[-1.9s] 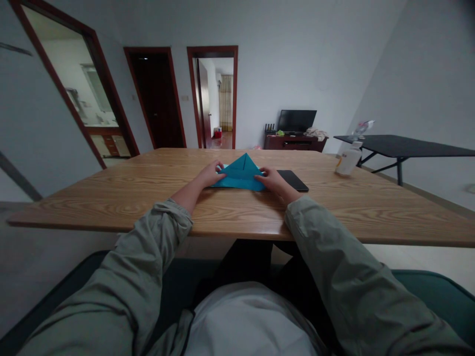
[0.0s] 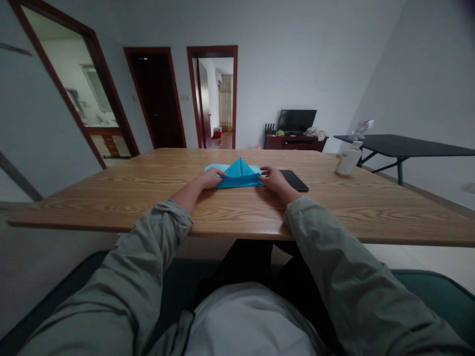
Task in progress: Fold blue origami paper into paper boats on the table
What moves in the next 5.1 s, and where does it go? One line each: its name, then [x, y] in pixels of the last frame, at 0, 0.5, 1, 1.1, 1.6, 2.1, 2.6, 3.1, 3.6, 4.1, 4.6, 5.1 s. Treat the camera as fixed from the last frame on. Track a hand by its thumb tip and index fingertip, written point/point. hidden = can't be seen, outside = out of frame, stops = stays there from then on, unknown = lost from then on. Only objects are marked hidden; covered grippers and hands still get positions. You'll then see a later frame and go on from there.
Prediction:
blue origami paper: [240, 174] [240, 173] [242, 175] [242, 175] [242, 170] [236, 157] [242, 161] [241, 167] [237, 167] [237, 170] [241, 181] [240, 180]
left hand: [222, 181]/[227, 178] [222, 180]/[227, 177] [225, 172]/[225, 163] [224, 174]/[226, 165] [223, 165]/[221, 161] [247, 165]/[246, 164] [231, 162]/[233, 162] [229, 165]/[229, 164] [225, 165]/[225, 163] [226, 167]/[226, 163] [221, 192]/[226, 182] [223, 181]/[219, 183]
right hand: [260, 179]/[260, 171] [261, 182]/[257, 178] [259, 177]/[259, 176] [257, 180]/[258, 181] [258, 171]/[259, 174] [245, 168]/[243, 165] [264, 163]/[267, 154] [263, 165]/[262, 169] [258, 166]/[256, 170] [255, 169]/[253, 172] [259, 179]/[256, 178] [252, 185]/[254, 182]

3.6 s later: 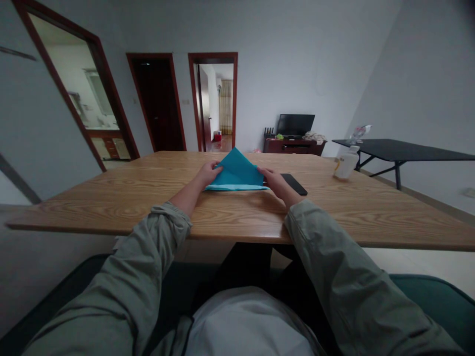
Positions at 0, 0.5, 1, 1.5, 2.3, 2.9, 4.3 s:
blue origami paper: [237, 170] [236, 173] [241, 184] stops
left hand: [225, 169]/[225, 166] [226, 170]/[226, 167] [221, 195]/[226, 185] [222, 184]/[219, 186] [221, 183]/[216, 179] [222, 186]/[218, 180] [221, 187]/[222, 186]
right hand: [258, 170]/[256, 173] [255, 173]/[253, 175] [259, 182]/[255, 181] [252, 188]/[254, 185] [258, 186]/[263, 182] [256, 188]/[260, 185] [259, 188]/[256, 187]

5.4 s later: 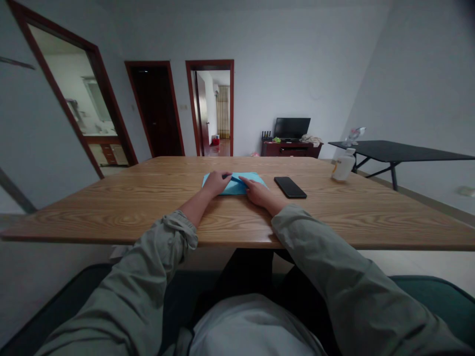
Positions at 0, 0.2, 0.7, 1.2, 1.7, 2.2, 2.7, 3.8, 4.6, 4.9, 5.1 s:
blue origami paper: [237, 180] [241, 170] [243, 159] [240, 162] [240, 172] [241, 193] [239, 194] [235, 197] [238, 179] [234, 170] [236, 170]
left hand: [232, 176]/[232, 173] [233, 166]/[231, 160] [242, 171]/[246, 164] [242, 173]/[239, 162] [236, 177]/[239, 167] [232, 194]/[238, 188] [233, 201]/[237, 191] [237, 196]/[233, 184] [237, 175]/[233, 173] [231, 168]/[225, 167] [235, 170]/[230, 168]
right hand: [247, 190]/[241, 176] [249, 179]/[243, 170] [238, 177]/[233, 175] [242, 175]/[235, 170] [242, 177]/[241, 172] [251, 193]/[246, 185] [247, 200]/[246, 194] [239, 195]/[238, 190] [249, 176]/[251, 168] [244, 178]/[245, 173] [243, 175]/[246, 169]

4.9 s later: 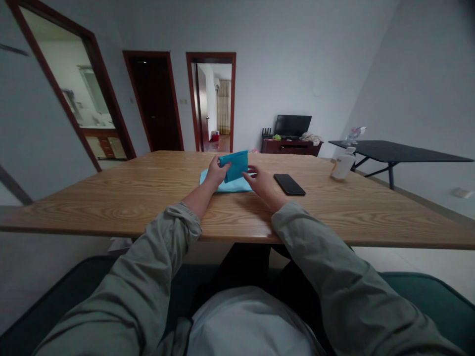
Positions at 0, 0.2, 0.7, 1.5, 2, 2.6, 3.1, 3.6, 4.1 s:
blue origami paper: [235, 165] [237, 165] [246, 166] [241, 171] [241, 174] [242, 186] [239, 179] [239, 184] [243, 178]
left hand: [231, 163]/[225, 162] [235, 165]/[230, 162] [239, 175]/[242, 176] [231, 168]/[229, 168] [236, 173]/[232, 172] [240, 185]/[239, 181] [233, 176]/[234, 172] [236, 179]/[237, 180] [241, 180]/[239, 174]
right hand: [244, 173]/[245, 168] [243, 170]/[246, 164] [254, 170]/[251, 170] [250, 173]/[252, 178] [249, 174]/[247, 175] [244, 177]/[244, 178] [249, 178]/[245, 175] [250, 178]/[246, 173] [245, 172]/[244, 175]

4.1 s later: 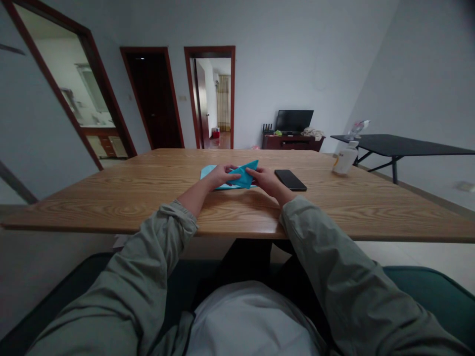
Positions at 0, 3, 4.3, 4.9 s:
blue origami paper: [243, 175] [252, 177] [247, 166] [244, 170]
left hand: [242, 177]/[240, 171] [252, 171]/[247, 176] [248, 170]/[246, 161] [245, 175]/[246, 163]

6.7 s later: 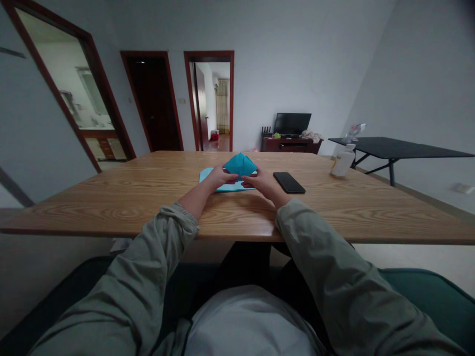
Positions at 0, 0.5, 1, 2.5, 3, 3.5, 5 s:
blue origami paper: [240, 165] [243, 166] [241, 171] [237, 188] stops
left hand: [242, 176]/[238, 169] [243, 178]/[240, 172] [240, 174]/[238, 171] [228, 181]/[230, 180] [222, 186]/[225, 182] [229, 187]/[227, 184] [233, 184]/[228, 183]
right hand: [240, 178]/[243, 171] [242, 177]/[243, 176] [240, 181]/[241, 179] [250, 182]/[246, 180] [251, 188]/[246, 185] [244, 186]/[246, 185] [246, 181]/[249, 185]

